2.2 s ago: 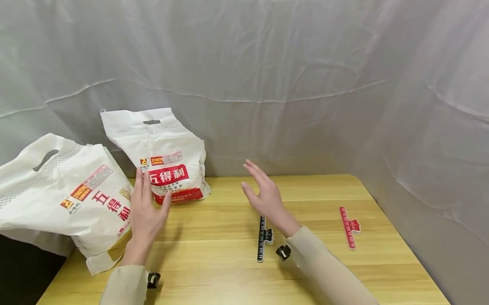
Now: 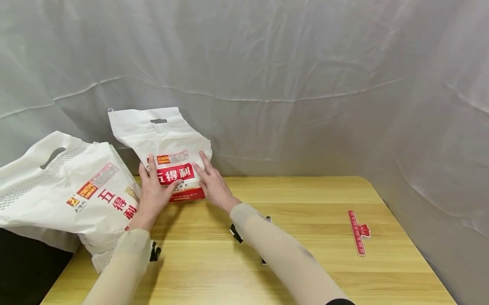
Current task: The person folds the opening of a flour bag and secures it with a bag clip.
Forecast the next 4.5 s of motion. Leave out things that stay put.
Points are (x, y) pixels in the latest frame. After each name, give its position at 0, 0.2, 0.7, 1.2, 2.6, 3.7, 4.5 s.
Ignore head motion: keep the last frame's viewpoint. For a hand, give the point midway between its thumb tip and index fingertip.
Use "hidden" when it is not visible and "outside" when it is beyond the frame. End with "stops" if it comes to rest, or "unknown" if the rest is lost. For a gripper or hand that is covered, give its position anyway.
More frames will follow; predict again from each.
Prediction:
white flour bag with red base: (168, 155) (170, 154) (180, 154) (195, 154) (257, 154) stops
left hand: (166, 168) (168, 169) (178, 170) (193, 170) (252, 170) (250, 169) (262, 144)
right hand: (198, 172) (200, 172) (208, 171) (223, 171) (278, 174) (288, 172) (300, 160)

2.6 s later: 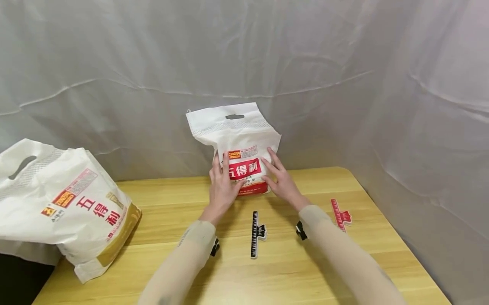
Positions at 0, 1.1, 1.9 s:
left hand: (237, 166) (235, 165) (244, 138)
right hand: (263, 167) (272, 165) (282, 152)

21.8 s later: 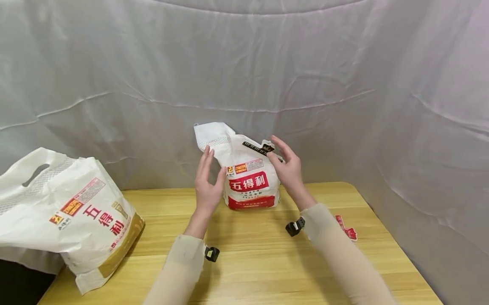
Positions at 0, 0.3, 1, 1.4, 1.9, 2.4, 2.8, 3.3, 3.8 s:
left hand: (221, 158) (203, 165) (139, 196) (73, 229) (65, 239) (70, 239) (74, 240) (76, 237) (79, 235)
right hand: (272, 145) (267, 151) (220, 164) (185, 170) (146, 180) (123, 190) (112, 195) (113, 200) (120, 198)

